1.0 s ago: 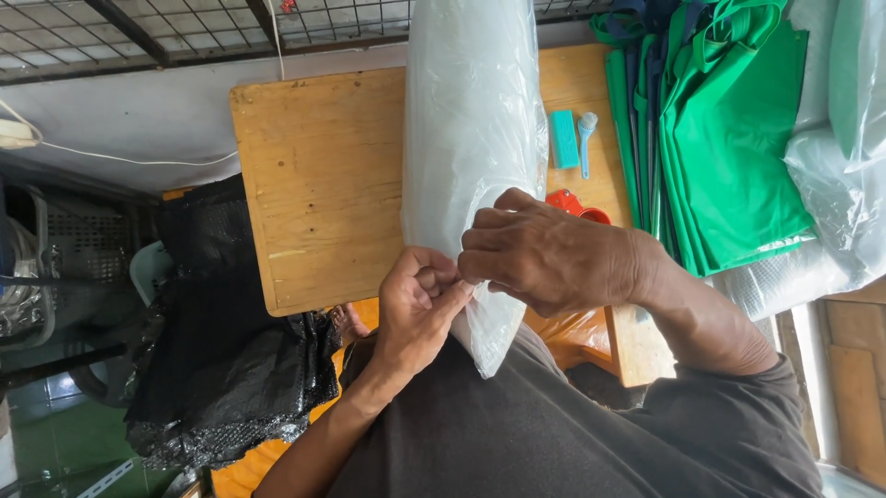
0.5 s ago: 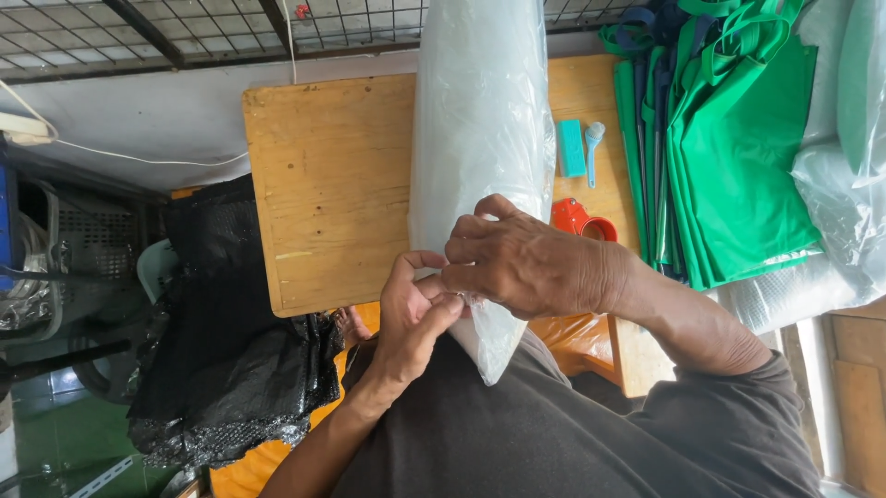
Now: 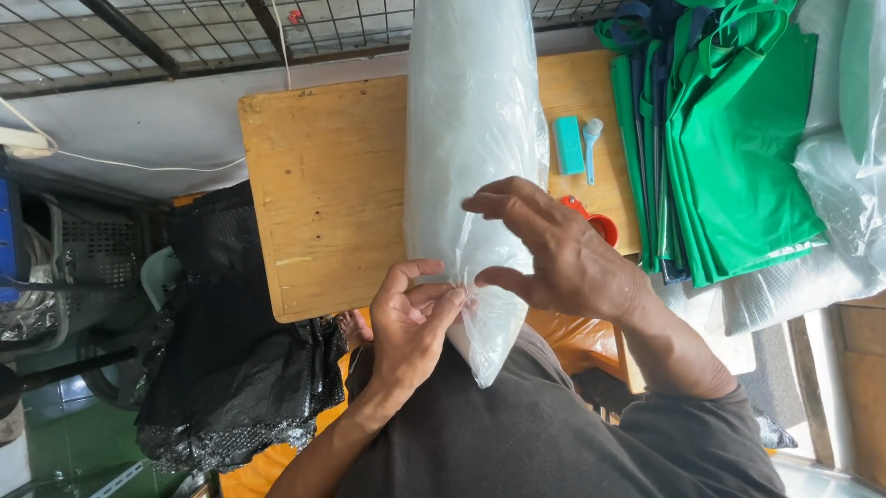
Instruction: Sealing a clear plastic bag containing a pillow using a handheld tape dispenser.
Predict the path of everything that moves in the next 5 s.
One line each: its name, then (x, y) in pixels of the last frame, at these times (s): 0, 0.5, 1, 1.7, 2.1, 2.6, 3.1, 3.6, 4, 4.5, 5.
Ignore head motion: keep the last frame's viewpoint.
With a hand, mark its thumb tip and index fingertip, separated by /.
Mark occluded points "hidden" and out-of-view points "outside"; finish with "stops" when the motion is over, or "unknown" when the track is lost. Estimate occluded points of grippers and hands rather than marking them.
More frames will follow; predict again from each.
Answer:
white pillow in clear plastic bag: (476, 155) (475, 154) (470, 150) (498, 146) (500, 143) (484, 142) (487, 136) (485, 142) (480, 140) stops
left hand: (462, 291)/(443, 270) (456, 281)/(449, 270) (440, 271)/(442, 273) (489, 266)/(486, 272) (477, 275)/(472, 279) (455, 268)/(452, 268) (465, 262)/(467, 264) (462, 261)/(465, 263) (461, 275)/(453, 265) (448, 273)/(419, 263) (451, 241)/(437, 243)
right hand: (473, 279)/(467, 206) (477, 275)/(480, 275) (473, 271)/(480, 239) (475, 357)/(510, 298) (510, 363)/(500, 284) (497, 354)/(477, 280) (503, 386)/(493, 265) (515, 364)/(474, 262) (493, 346)/(459, 258) (468, 326)/(450, 251) (456, 241)/(488, 219)

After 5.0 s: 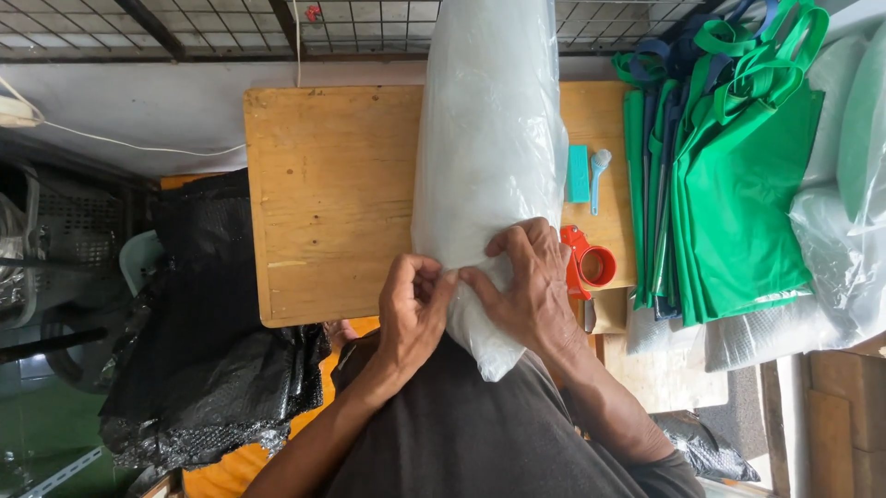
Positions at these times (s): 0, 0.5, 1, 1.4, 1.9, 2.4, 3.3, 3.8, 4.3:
white pillow in clear plastic bag: (489, 170) (486, 180) (477, 179) (478, 180) (454, 183) (419, 183) (400, 208) (415, 172) (418, 173)
left hand: (454, 273)/(439, 272) (448, 322)/(448, 305) (429, 305)/(425, 289) (430, 310)/(434, 288) (418, 310)/(403, 294) (351, 301)/(341, 291) (312, 295)/(324, 304) (366, 267)/(362, 271) (356, 284)/(354, 292)
right hand: (460, 275)/(495, 255) (473, 271)/(486, 266) (478, 369)/(451, 318) (468, 354)/(438, 311) (461, 358)/(441, 286) (455, 346)/(458, 265) (474, 289)/(503, 260) (487, 246)/(512, 227) (479, 276)/(523, 234)

